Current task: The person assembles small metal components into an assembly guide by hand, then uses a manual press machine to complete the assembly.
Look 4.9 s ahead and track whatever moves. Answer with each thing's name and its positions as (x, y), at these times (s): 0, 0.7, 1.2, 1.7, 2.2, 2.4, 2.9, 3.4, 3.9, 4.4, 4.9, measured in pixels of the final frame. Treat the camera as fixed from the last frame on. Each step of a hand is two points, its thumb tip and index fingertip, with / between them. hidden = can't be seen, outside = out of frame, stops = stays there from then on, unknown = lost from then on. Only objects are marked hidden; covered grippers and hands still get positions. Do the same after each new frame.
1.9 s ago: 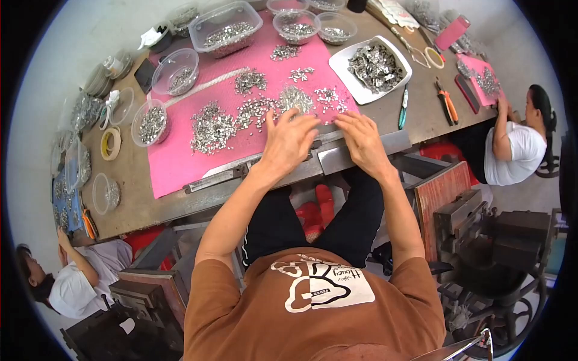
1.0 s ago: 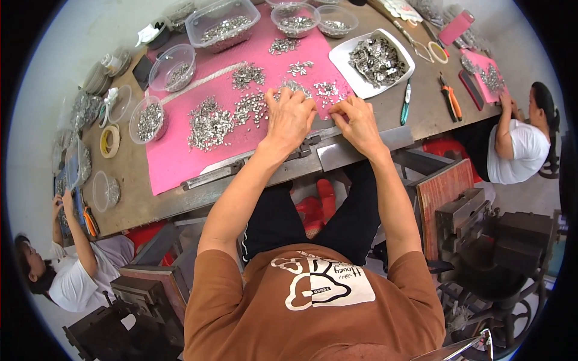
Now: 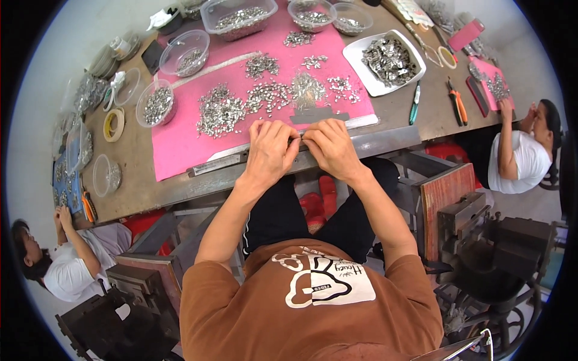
left hand: (295, 141)/(293, 136) (280, 139)/(278, 136) (282, 141)/(281, 137) (297, 138)/(289, 129) (293, 140)/(289, 134) (292, 139)/(290, 134) (292, 137)/(290, 132) (292, 137)/(291, 133) (262, 152)/(235, 128) (255, 139)/(248, 126) (239, 132)/(239, 127)
right hand: (309, 140)/(309, 135) (344, 109)/(342, 106) (304, 140)/(302, 137) (318, 127)/(316, 124) (326, 68)/(327, 65) (321, 68)/(327, 65) (327, 111)/(325, 108) (316, 140)/(313, 132) (317, 134)/(316, 129) (317, 132)/(317, 128) (260, 126)/(260, 122)

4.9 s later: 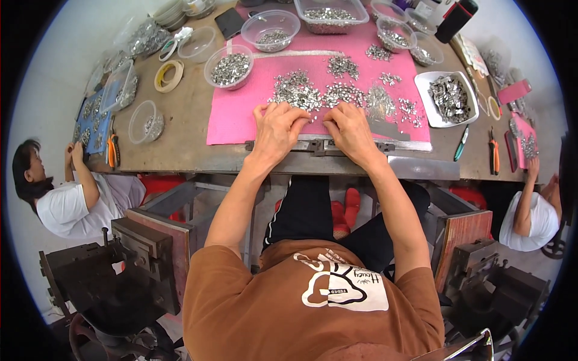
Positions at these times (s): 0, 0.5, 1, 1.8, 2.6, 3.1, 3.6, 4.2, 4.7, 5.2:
left hand: (305, 121)/(306, 116) (308, 122)/(306, 120) (316, 133)/(314, 130) (312, 135)/(311, 131) (301, 123)/(301, 119) (334, 146)/(334, 142) (335, 144)/(334, 141) (299, 126)/(301, 120) (304, 118)/(303, 114) (329, 136)/(329, 133)
right hand: (327, 122)/(328, 118) (342, 133)/(343, 131) (340, 144)/(342, 141) (339, 143)/(341, 139) (321, 119)/(323, 116) (347, 126)/(349, 125) (349, 139)/(352, 135) (347, 146)/(348, 143) (315, 118)/(315, 115) (353, 141)/(356, 138)

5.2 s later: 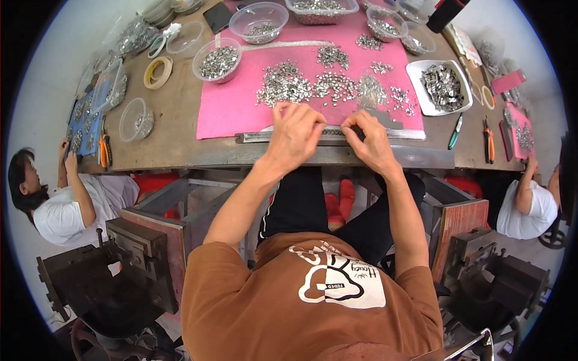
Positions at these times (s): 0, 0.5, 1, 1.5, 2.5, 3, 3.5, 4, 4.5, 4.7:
left hand: (320, 127)/(319, 123) (334, 137)/(334, 131) (327, 132)/(306, 105) (299, 110)/(297, 107) (330, 129)/(329, 126) (331, 131)/(331, 128) (295, 106)/(292, 102) (303, 105)/(303, 102) (341, 131)/(340, 128) (344, 134)/(343, 131)
right hand: (345, 131)/(347, 127) (347, 138)/(347, 133) (351, 131)/(351, 126) (341, 118)/(340, 114) (352, 115)/(352, 113) (348, 117)/(349, 115) (319, 112)/(323, 109) (320, 109)/(322, 108) (357, 136)/(359, 133) (356, 137)/(357, 133)

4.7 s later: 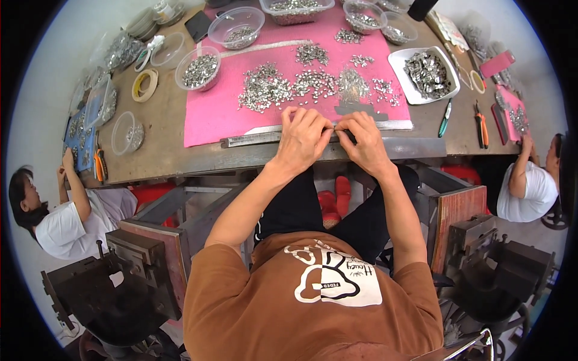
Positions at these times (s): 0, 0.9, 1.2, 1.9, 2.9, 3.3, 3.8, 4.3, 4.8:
left hand: (328, 130)/(327, 127) (309, 130)/(305, 109) (307, 126)/(301, 101) (311, 133)/(307, 112) (308, 110)/(308, 106) (309, 110)/(310, 106) (304, 128)/(302, 123) (302, 134)/(300, 127) (307, 129)/(303, 122)
right hand: (341, 132)/(342, 128) (345, 109)/(344, 93) (323, 105)/(320, 86) (341, 119)/(331, 109) (323, 114)/(325, 112) (323, 114)/(325, 112) (321, 126)/(323, 122) (318, 124)/(318, 120) (317, 107)/(320, 105)

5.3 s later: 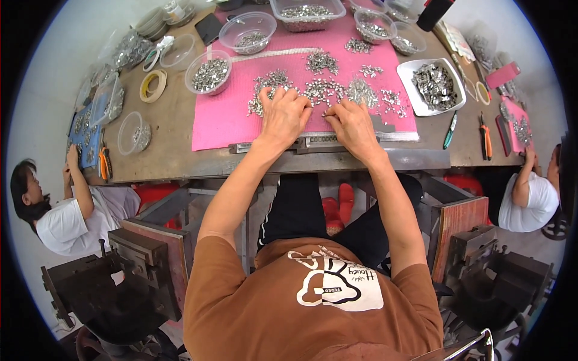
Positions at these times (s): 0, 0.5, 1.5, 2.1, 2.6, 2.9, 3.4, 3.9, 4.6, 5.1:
left hand: (310, 108)/(306, 105) (320, 141)/(317, 138) (305, 121)/(310, 114) (314, 113)/(314, 110) (320, 121)/(317, 117) (331, 138)/(329, 136) (325, 115)/(325, 112) (327, 113)/(327, 110) (327, 113)/(326, 109) (341, 139)/(339, 136)
right hand: (329, 116)/(331, 114) (331, 137)/(332, 134) (334, 138)/(334, 135) (332, 113)/(332, 110) (335, 116)/(334, 114) (342, 127)/(343, 125) (341, 135)/(341, 132) (341, 124)/(344, 122) (338, 108)/(342, 105) (350, 121)/(352, 120)

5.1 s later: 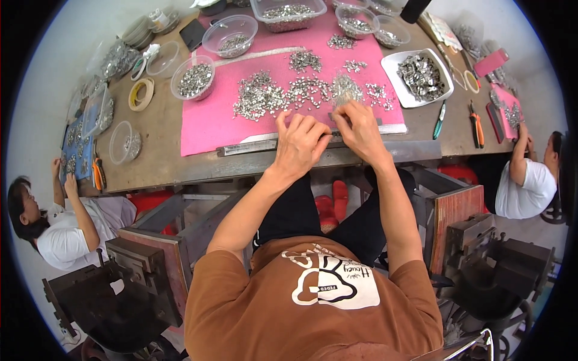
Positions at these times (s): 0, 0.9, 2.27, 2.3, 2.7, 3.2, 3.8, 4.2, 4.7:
hinged metal assembly guide: (331, 138) (331, 138) (331, 138) (331, 138) (331, 138) (331, 138) (312, 142) (331, 136) (326, 144)
left hand: (327, 136)/(325, 133) (308, 109)/(306, 104) (325, 139)/(326, 132) (325, 140)/(326, 132) (318, 136)/(318, 128) (317, 135)/(313, 129) (243, 165)/(232, 147) (323, 149)/(326, 129) (319, 153)/(322, 141)
right hand: (336, 118)/(337, 116) (320, 107)/(324, 106) (338, 133)/(340, 129) (337, 133)/(339, 129) (331, 134)/(336, 128) (334, 131)/(338, 128) (356, 127)/(358, 123) (364, 134)/(366, 124) (355, 159)/(355, 150)

